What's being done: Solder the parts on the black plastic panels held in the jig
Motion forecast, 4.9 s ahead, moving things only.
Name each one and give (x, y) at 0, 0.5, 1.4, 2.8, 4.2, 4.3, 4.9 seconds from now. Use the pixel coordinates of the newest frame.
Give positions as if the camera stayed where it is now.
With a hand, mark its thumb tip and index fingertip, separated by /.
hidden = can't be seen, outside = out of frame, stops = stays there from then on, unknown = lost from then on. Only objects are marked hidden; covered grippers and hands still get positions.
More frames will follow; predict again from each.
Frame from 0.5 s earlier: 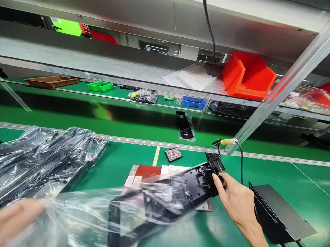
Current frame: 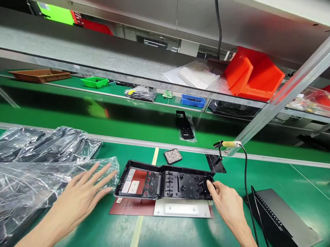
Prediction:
black plastic panel: (165, 183) (156, 190) (160, 189) (171, 185) stops
clear plastic bag: (59, 189) (82, 179) stops
yellow-handled soldering iron: (229, 144) (229, 144) (229, 144) (235, 141) (268, 151) (268, 151) (269, 154)
right hand: (209, 181)/(213, 196) (197, 186)/(200, 199) (196, 192)/(197, 199) (242, 137)/(237, 136) (281, 146)/(282, 147) (280, 146)/(282, 148) (286, 148)/(285, 149)

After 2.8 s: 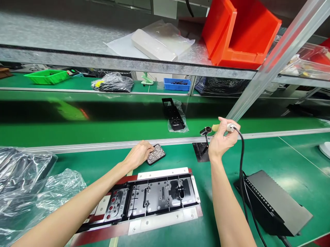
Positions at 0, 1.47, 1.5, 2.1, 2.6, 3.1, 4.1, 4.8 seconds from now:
yellow-handled soldering iron: (220, 128) (260, 145) (260, 145) (262, 150) (264, 150) (263, 151) (267, 149) (265, 149)
left hand: (153, 149)/(154, 152) (158, 186)/(159, 188) (159, 190)/(160, 193) (162, 202)/(165, 202) (166, 202)/(172, 202) (162, 202)/(174, 199) (149, 154)/(150, 156) (156, 150)/(155, 154)
right hand: (227, 122)/(222, 120) (281, 135)/(282, 137) (280, 136)/(282, 139) (290, 139)/(288, 141) (290, 138)/(289, 141) (292, 140)/(291, 144) (285, 142)/(289, 142) (283, 141)/(288, 141)

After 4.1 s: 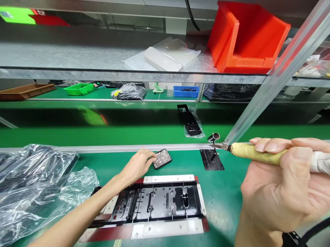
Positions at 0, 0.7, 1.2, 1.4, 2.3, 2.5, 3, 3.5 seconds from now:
yellow-handled soldering iron: (273, 156) (271, 156) (266, 157) (262, 157) (242, 161) (243, 161) (249, 162) (251, 162)
left hand: (155, 158)/(156, 160) (162, 154)/(161, 158) (170, 189)/(170, 195) (173, 191)/(173, 195) (169, 195)/(173, 196) (170, 191)/(171, 196) (169, 189)/(171, 192) (171, 193)/(174, 198)
right hand: (293, 149)/(297, 149) (291, 148)/(296, 147) (290, 150)/(294, 146) (289, 146)/(284, 143) (257, 149)/(258, 147) (257, 150)/(262, 147) (267, 150)/(269, 148) (267, 148)/(268, 148)

